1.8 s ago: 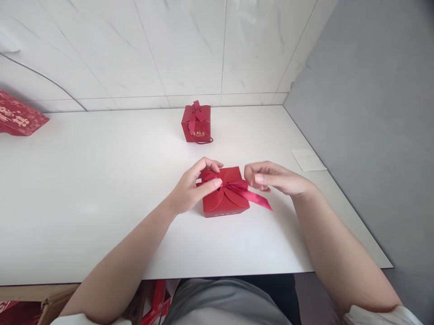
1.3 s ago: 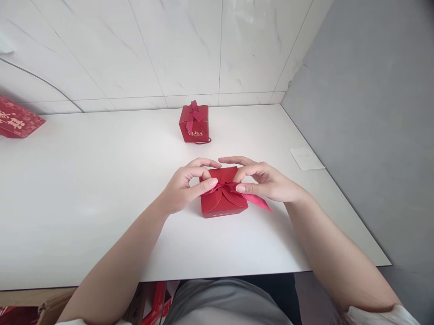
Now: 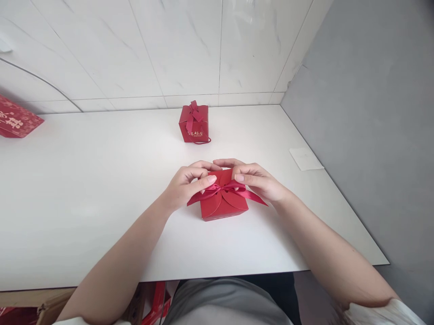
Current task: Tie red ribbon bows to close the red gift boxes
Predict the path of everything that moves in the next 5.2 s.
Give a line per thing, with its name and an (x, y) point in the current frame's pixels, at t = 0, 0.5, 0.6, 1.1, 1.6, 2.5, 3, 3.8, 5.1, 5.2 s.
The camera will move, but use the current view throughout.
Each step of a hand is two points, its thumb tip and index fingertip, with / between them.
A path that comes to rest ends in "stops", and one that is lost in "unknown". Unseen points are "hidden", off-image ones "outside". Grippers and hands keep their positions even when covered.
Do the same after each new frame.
left hand: (216, 177)/(201, 193) (215, 183)/(198, 198) (214, 182)/(199, 197) (217, 185)/(190, 193) (217, 186)/(190, 193) (219, 192)/(220, 193) (218, 196)/(219, 194) (226, 200)/(219, 193) (216, 187)/(215, 188) (217, 186)/(216, 189)
right hand: (234, 177)/(239, 191) (235, 189)/(236, 199) (236, 182)/(242, 195) (234, 181)/(247, 193) (233, 182)/(244, 194) (229, 182)/(247, 195) (231, 181)/(243, 195) (232, 184)/(232, 195) (232, 184)/(234, 197) (233, 176)/(229, 192)

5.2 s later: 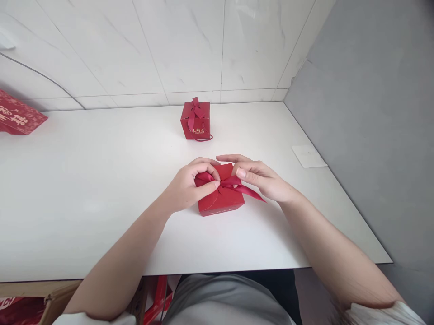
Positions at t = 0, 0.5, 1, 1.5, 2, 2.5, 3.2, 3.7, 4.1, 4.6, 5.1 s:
red gift box with ribbon bow: (221, 190) (222, 194) (222, 193) (226, 192) (226, 191) (222, 187) (215, 186) (211, 187) (208, 193) (211, 193) (214, 194)
left hand: (219, 182)/(218, 185) (223, 189)/(221, 189) (214, 174)/(213, 178) (219, 182)/(203, 193) (218, 175)/(210, 193) (213, 167)/(211, 184) (207, 163)/(196, 182) (208, 163)/(191, 187) (215, 189)/(189, 187) stops
right hand: (234, 172)/(230, 188) (227, 179)/(226, 186) (235, 169)/(239, 187) (244, 161)/(243, 181) (245, 182)/(239, 179) (191, 249)/(189, 210) (189, 227)/(186, 214) (196, 228)/(185, 226) (211, 227)/(200, 229) (218, 222)/(206, 235) (241, 215)/(239, 217)

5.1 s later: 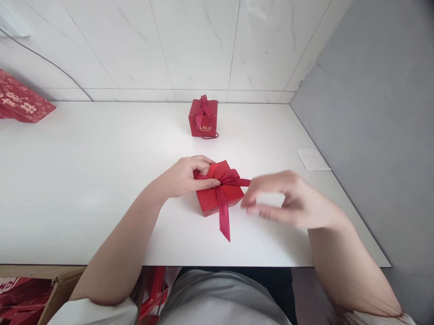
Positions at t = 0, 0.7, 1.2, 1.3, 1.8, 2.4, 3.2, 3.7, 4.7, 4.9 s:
left hand: (221, 183)/(193, 180) (221, 182)/(194, 182) (224, 182)/(195, 181) (226, 180)/(196, 180) (227, 177)/(199, 181) (227, 170)/(206, 184) (220, 164)/(206, 187) (218, 160)/(208, 186) (222, 174)/(194, 181) (221, 174)/(192, 182)
right hand: (247, 209)/(245, 211) (236, 215)/(253, 224) (233, 213)/(249, 226) (233, 212)/(247, 226) (240, 230)/(246, 241) (263, 240)/(251, 237) (240, 174)/(232, 182) (241, 168)/(233, 182) (234, 169)/(239, 187) (235, 170)/(239, 188)

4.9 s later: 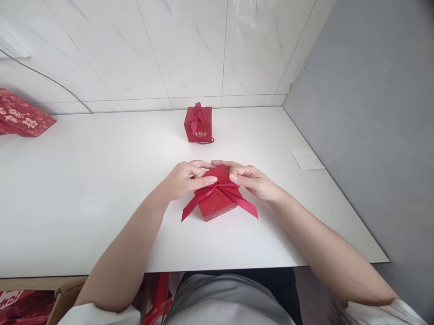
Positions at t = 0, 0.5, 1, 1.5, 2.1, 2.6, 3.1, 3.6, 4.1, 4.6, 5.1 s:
red gift box with ribbon bow: (217, 192) (218, 189) (216, 188) (217, 188) (217, 188) (218, 185) (222, 172) (222, 169) (221, 163) (223, 151) (221, 156)
left hand: (217, 178)/(190, 187) (213, 172)/(196, 186) (212, 167)/(206, 183) (214, 169)/(205, 187) (213, 169)/(205, 184) (211, 178)/(213, 158) (212, 196)/(214, 163) (214, 182)/(206, 144) (212, 175)/(212, 154) (204, 151)/(213, 151) (203, 153)/(211, 151)
right hand: (229, 174)/(234, 191) (233, 169)/(242, 186) (234, 183)/(232, 189) (232, 173)/(236, 192) (234, 173)/(239, 191) (245, 153)/(236, 164) (231, 192)/(227, 148) (231, 178)/(235, 142) (228, 171)/(227, 148) (236, 155)/(230, 146) (234, 160)/(229, 148)

